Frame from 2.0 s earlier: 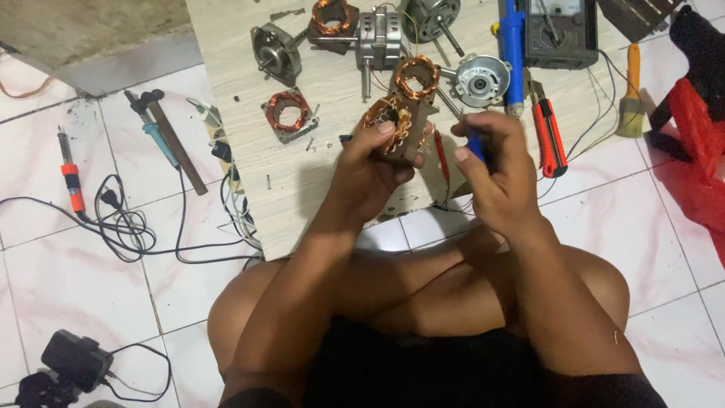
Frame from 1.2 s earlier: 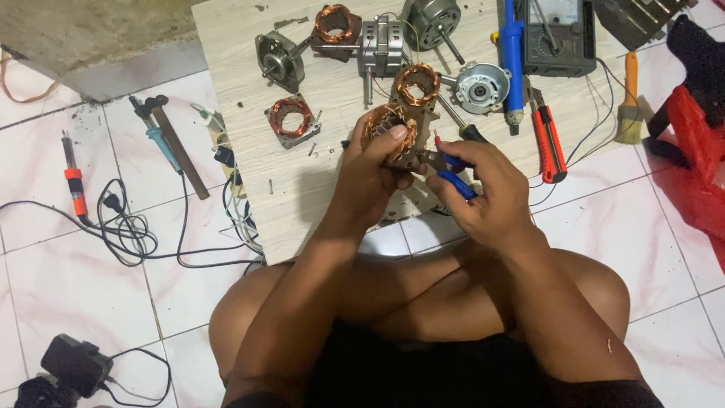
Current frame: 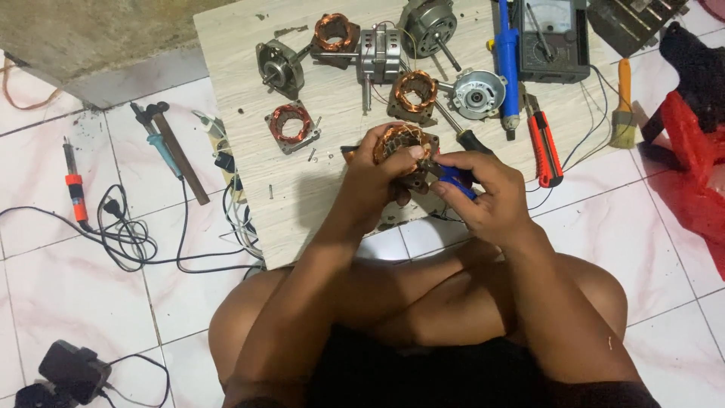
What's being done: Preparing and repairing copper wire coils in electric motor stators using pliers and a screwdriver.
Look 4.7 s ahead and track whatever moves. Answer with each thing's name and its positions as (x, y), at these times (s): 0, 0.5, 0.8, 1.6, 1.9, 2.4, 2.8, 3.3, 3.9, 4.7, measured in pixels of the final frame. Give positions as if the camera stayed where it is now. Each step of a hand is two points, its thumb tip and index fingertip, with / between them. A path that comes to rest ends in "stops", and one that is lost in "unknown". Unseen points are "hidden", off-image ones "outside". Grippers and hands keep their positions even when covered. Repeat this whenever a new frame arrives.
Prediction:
copper-wound motor stator: (404, 153) (406, 150) (395, 148) (385, 145) (388, 146) (392, 148) (391, 147) (391, 144) (396, 135) (399, 139)
blue-handled cutting pliers: (449, 175) (456, 184) (458, 191) (448, 175) (449, 171) (449, 169) (448, 170) (455, 164) (463, 161) (462, 168)
left hand: (418, 148)/(402, 125) (422, 157)/(401, 123) (423, 164)/(392, 117) (400, 134)/(385, 118) (405, 140)/(391, 121) (409, 143)/(393, 124) (410, 144)/(389, 123) (403, 148)/(385, 116) (414, 163)/(383, 101) (405, 158)/(408, 141)
right hand: (440, 183)/(441, 159) (468, 157)/(453, 165) (475, 172)/(458, 174) (431, 173)/(443, 147) (431, 171)/(446, 146) (432, 172)/(443, 147) (433, 171)/(442, 148) (439, 168)/(452, 142) (445, 165)/(460, 137) (443, 168)/(462, 140)

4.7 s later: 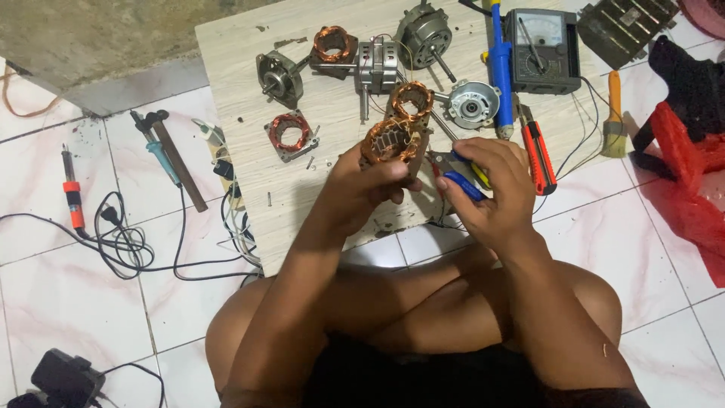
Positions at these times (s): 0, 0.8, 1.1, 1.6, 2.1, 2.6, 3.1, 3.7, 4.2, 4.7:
blue-handled cutting pliers: (457, 175) (451, 178) (452, 178) (442, 182) (438, 186) (449, 179) (447, 180) (444, 180) (444, 169) (449, 171)
left hand: (402, 164)/(404, 148) (399, 157)/(404, 158) (390, 143)/(401, 155) (396, 159)/(389, 106) (417, 189)/(383, 107) (403, 174)/(382, 101) (405, 175)/(391, 105) (407, 178)/(400, 106) (408, 174)/(381, 97) (405, 173)/(372, 97)
right hand: (439, 175)/(457, 148) (436, 177)/(449, 154) (434, 181)/(446, 159) (428, 183)/(435, 164) (423, 185)/(433, 163) (431, 183)/(443, 156) (429, 180)/(437, 154) (431, 179)/(438, 156) (438, 178)/(440, 160) (433, 182)/(441, 159)

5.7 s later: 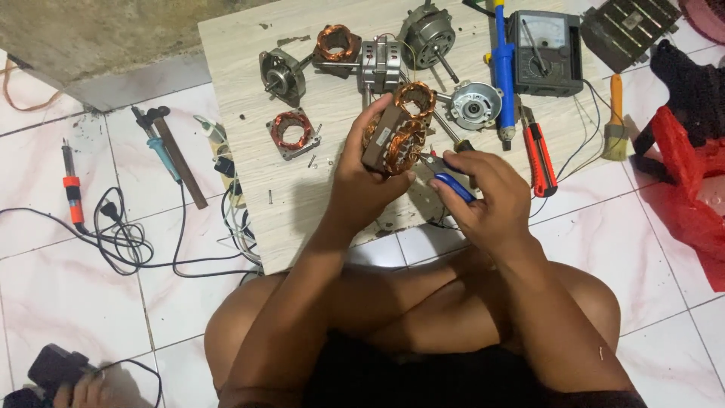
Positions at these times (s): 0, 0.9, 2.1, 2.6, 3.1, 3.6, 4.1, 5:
left hand: (407, 175)/(384, 100) (396, 168)/(389, 132) (401, 169)/(399, 142) (398, 153)/(403, 132) (396, 155)/(401, 141) (393, 162)/(402, 133) (393, 162)/(400, 131) (399, 156)/(387, 154)
right hand: (434, 178)/(444, 157) (434, 177)/(453, 151) (440, 182)/(452, 160) (431, 187)/(444, 163) (429, 192)/(438, 167) (422, 192)/(435, 166) (425, 188)/(441, 163) (425, 186)/(444, 160)

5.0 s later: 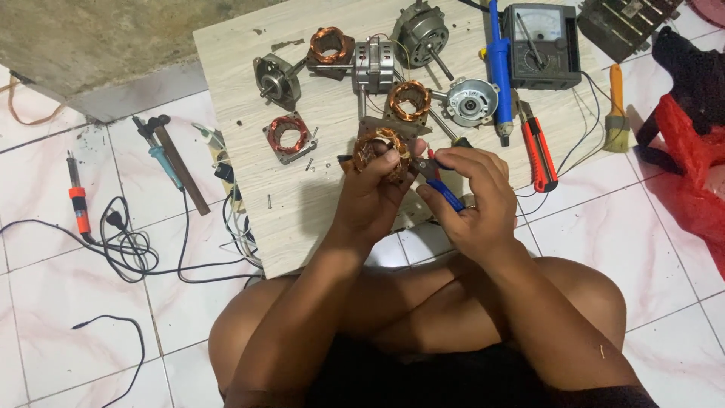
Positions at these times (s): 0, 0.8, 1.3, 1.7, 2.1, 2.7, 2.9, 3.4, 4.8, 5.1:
copper-wound motor stator: (384, 150) (388, 151) (380, 141) (380, 128) (384, 138) (382, 142) (391, 147) (395, 152) (392, 147) (392, 146)
blue-handled cutting pliers: (439, 181) (441, 177) (457, 166) (454, 167) (454, 170) (451, 177) (444, 180) (449, 179) (457, 177) (454, 176)
left hand: (394, 155)/(381, 153) (401, 151)/(385, 148) (380, 150)/(371, 138) (392, 155)/(374, 113) (397, 172)/(361, 108) (376, 150)/(397, 140) (378, 134)/(404, 144) (384, 144)/(405, 150) (419, 173)/(381, 106) (421, 172)/(379, 111)
right hand: (419, 184)/(438, 157) (425, 179)/(440, 155) (440, 171)/(456, 148) (440, 174)/(458, 148) (438, 175)/(457, 148) (433, 180)/(452, 152) (425, 182)/(443, 155) (429, 178)/(447, 153) (437, 176)/(456, 149) (436, 179)/(452, 152)

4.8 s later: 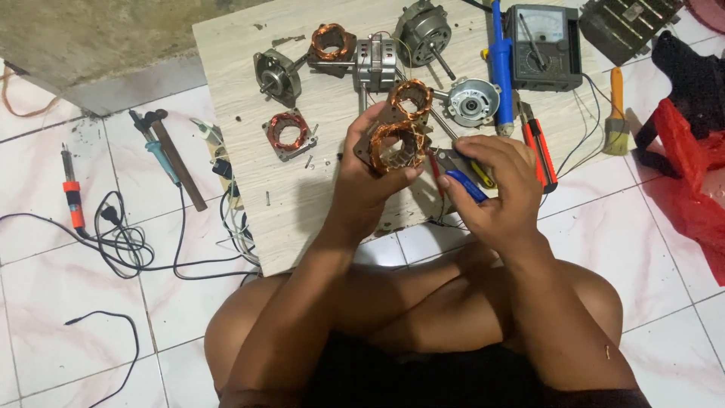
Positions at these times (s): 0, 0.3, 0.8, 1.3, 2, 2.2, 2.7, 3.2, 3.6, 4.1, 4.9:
copper-wound motor stator: (393, 145) (394, 144) (390, 140) (388, 142) (384, 125) (384, 133) (394, 125) (386, 134) (375, 139) (377, 138) (393, 140)
blue-handled cutting pliers: (459, 176) (456, 175) (452, 175) (444, 176) (445, 170) (449, 177) (450, 172) (438, 197) (437, 193) (446, 186) (446, 186)
left hand: (420, 171)/(383, 104) (422, 171)/(381, 109) (418, 168)/(379, 109) (417, 170)/(377, 106) (407, 159)/(366, 97) (412, 164)/(370, 96) (396, 155)/(389, 108) (380, 138)/(379, 91) (373, 142)/(375, 97) (362, 135)/(377, 99) (360, 124)/(397, 116)
right hand: (439, 174)/(458, 148) (437, 177)/(454, 151) (440, 176)/(449, 160) (445, 180)/(443, 169) (444, 181)/(443, 170) (443, 183)/(443, 167) (464, 175)/(460, 172) (450, 189)/(440, 185) (452, 198)/(443, 182) (432, 192)/(447, 162) (431, 189)/(443, 162)

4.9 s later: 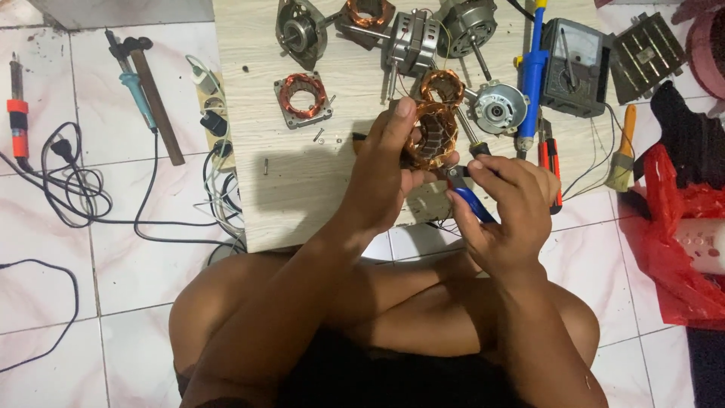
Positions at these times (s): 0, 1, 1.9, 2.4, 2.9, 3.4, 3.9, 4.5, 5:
copper-wound motor stator: (427, 134) (423, 142) (415, 136) (419, 138) (411, 128) (413, 133) (418, 139) (412, 133) (413, 132)
blue-handled cutting pliers: (468, 194) (508, 211) (462, 191) (459, 187) (463, 200) (469, 186) (463, 185) (467, 199) (471, 188)
left hand: (402, 109)/(433, 109) (421, 141)/(429, 95) (399, 123)/(414, 94) (396, 110)/(414, 96) (402, 131)/(412, 80) (417, 133)/(422, 89) (423, 139)/(425, 94) (412, 134)/(418, 89) (409, 142)/(414, 89)
right hand: (449, 193)/(472, 169) (522, 191)/(492, 205) (443, 190)/(469, 166) (443, 189)/(461, 168) (474, 212)/(468, 193) (453, 190)/(475, 165) (450, 190)/(472, 164) (451, 212)/(464, 180) (456, 201)/(453, 167)

